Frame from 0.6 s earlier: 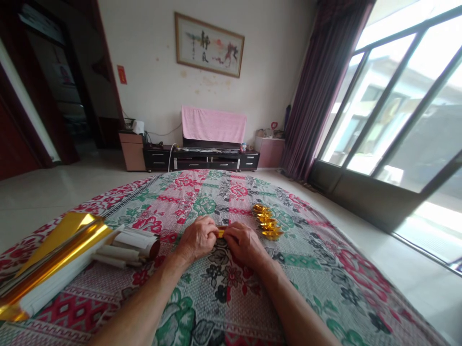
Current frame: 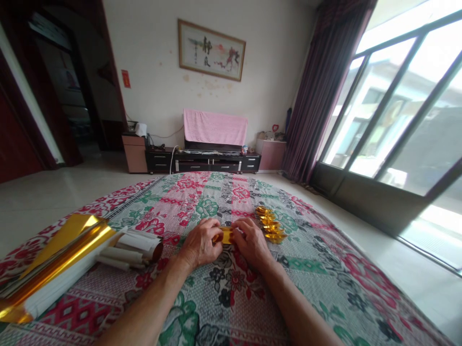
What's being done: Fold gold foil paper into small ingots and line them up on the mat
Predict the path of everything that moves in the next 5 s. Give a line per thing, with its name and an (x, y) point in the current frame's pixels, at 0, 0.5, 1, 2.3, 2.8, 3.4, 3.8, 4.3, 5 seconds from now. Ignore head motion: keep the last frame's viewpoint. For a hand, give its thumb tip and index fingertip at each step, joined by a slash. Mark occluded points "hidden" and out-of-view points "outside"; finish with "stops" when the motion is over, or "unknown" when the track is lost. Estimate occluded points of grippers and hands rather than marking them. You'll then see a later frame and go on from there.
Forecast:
left hand: (219, 241)/(223, 240) (217, 236)/(224, 223) (217, 236)/(224, 224) (217, 231)/(223, 229) (217, 232)/(221, 234) (217, 229)/(216, 233) (214, 232)/(217, 234) (215, 238)/(219, 238) (215, 224)/(217, 233)
right hand: (237, 230)/(231, 228) (236, 231)/(231, 233) (234, 232)/(230, 230) (232, 231)/(230, 237) stops

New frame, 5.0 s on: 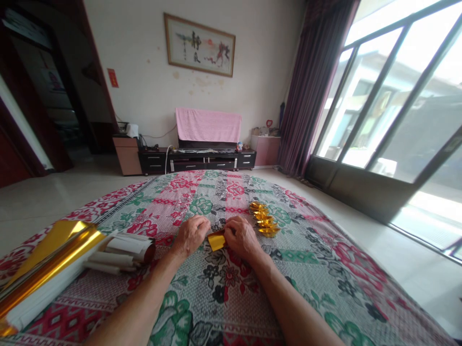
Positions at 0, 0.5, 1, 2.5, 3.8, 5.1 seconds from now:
small gold foil sheet: (217, 241) (218, 241) (218, 240) (218, 236) stops
left hand: (208, 221)/(211, 231) (212, 229)/(211, 237) (209, 233)/(212, 232) (213, 234)/(218, 237) (211, 229)/(216, 225) (212, 229)/(215, 232)
right hand: (229, 229)/(224, 232) (228, 228)/(225, 233) (228, 231)/(224, 230) (228, 244)/(221, 241) (227, 227)/(222, 231) (228, 228)/(224, 233)

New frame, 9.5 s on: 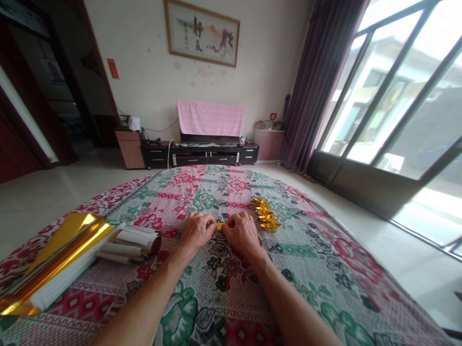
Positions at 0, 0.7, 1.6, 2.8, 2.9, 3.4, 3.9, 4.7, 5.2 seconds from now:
small gold foil sheet: (219, 226) (223, 227) (223, 226) (218, 222) (219, 221) (222, 218) (222, 218) (226, 219) (225, 223)
left hand: (215, 224)/(213, 226) (217, 225)/(212, 226) (210, 225)/(213, 226) (215, 224)/(221, 216) (216, 223)/(222, 216) (214, 218)/(219, 216) (213, 218)/(220, 216) (217, 223)/(222, 223) (217, 228)/(219, 228)
right hand: (227, 225)/(230, 227) (232, 224)/(228, 226) (231, 227)/(229, 224) (229, 225)/(225, 223) (230, 224)/(226, 221) (234, 218)/(228, 215) (230, 223)/(229, 215) (233, 218)/(231, 214) (235, 219)/(229, 215)

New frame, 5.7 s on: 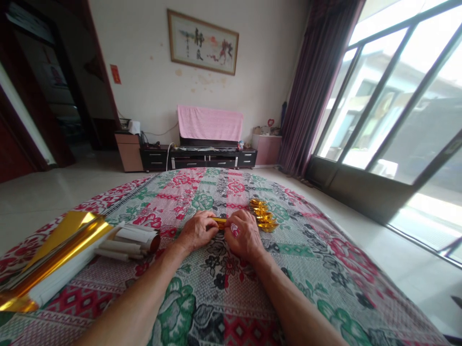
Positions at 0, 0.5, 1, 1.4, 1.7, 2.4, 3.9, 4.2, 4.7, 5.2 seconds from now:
small gold foil sheet: (221, 223) (222, 222) (220, 222) (221, 225) (220, 225) (220, 224) (228, 218) (226, 226) (220, 225) (221, 233)
left hand: (216, 228)/(218, 231) (215, 227)/(218, 229) (213, 224)/(215, 228) (212, 229)/(213, 231) (212, 229)/(213, 233) (211, 228)/(212, 231) (217, 216)/(220, 217) (215, 216)/(217, 210) (217, 223)/(222, 220) (214, 226)/(221, 226)
right hand: (230, 228)/(226, 227) (228, 230)/(224, 230) (229, 226)/(226, 230) (230, 228)/(228, 233) (230, 228)/(227, 230) (231, 227)/(230, 231) (233, 217)/(226, 206) (226, 224)/(223, 207) (229, 219)/(224, 216) (231, 226)/(224, 227)

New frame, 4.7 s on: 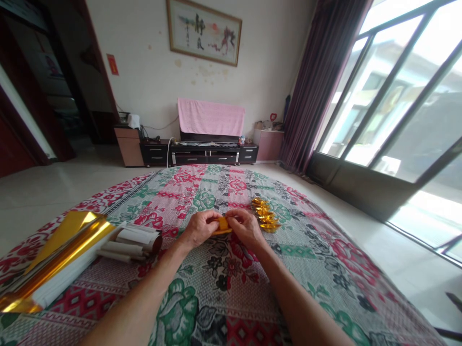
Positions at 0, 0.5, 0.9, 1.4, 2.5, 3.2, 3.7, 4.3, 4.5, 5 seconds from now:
small gold foil sheet: (222, 226) (223, 233) stops
left hand: (219, 224)/(225, 220) (216, 226)/(223, 226) (215, 229)/(222, 231) (214, 226)/(220, 228) (215, 230)/(220, 233) (215, 230)/(220, 233) (214, 229)/(220, 231) (211, 229)/(222, 230) stops
right hand: (231, 219)/(226, 216) (233, 227)/(226, 227) (235, 229)/(228, 229) (234, 227)/(230, 226) (233, 233)/(226, 233) (234, 228)/(228, 229) stops

